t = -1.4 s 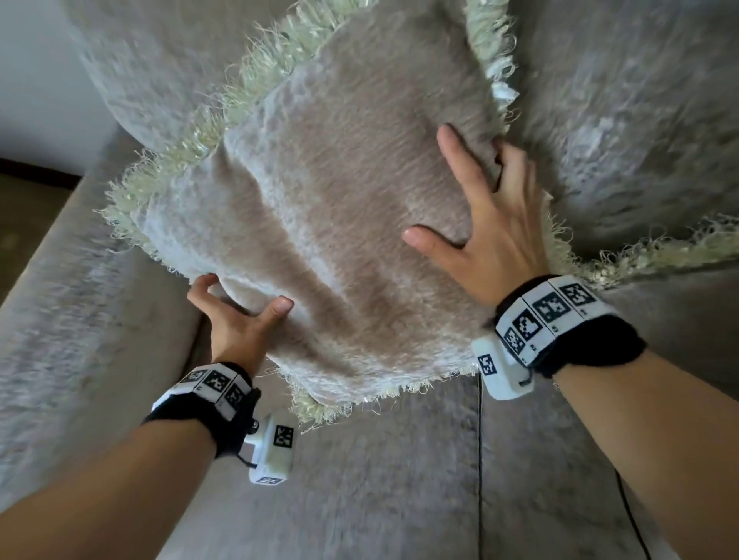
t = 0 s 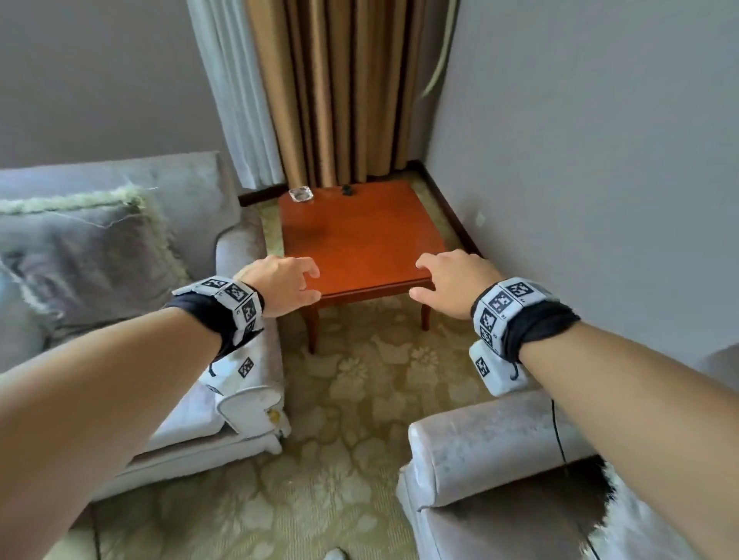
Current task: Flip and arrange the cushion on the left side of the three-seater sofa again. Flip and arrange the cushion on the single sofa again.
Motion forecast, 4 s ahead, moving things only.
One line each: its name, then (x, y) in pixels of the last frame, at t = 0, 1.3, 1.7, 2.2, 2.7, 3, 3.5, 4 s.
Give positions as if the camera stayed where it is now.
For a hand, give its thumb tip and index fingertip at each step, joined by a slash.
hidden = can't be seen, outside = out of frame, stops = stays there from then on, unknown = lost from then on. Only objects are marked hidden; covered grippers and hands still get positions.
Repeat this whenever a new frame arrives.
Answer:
grey velvet cushion with pale green fringe: (90, 266) (90, 266) (90, 266) (98, 242) (92, 241) (67, 233) (84, 245) (84, 246)
left hand: (324, 291)/(321, 277) outside (2, 258)/outside (38, 268)/(12, 248) (45, 269)/(10, 245) (32, 274)/outside (54, 282)/(18, 277) (49, 279)/(18, 278)
right hand: (414, 288)/(420, 265) (49, 228)/(54, 207) (78, 248)/(93, 230) (116, 252)/(131, 227) (102, 242)/(138, 223) (65, 224)/(81, 194) (74, 230)/(79, 201) (75, 230)/(79, 201)

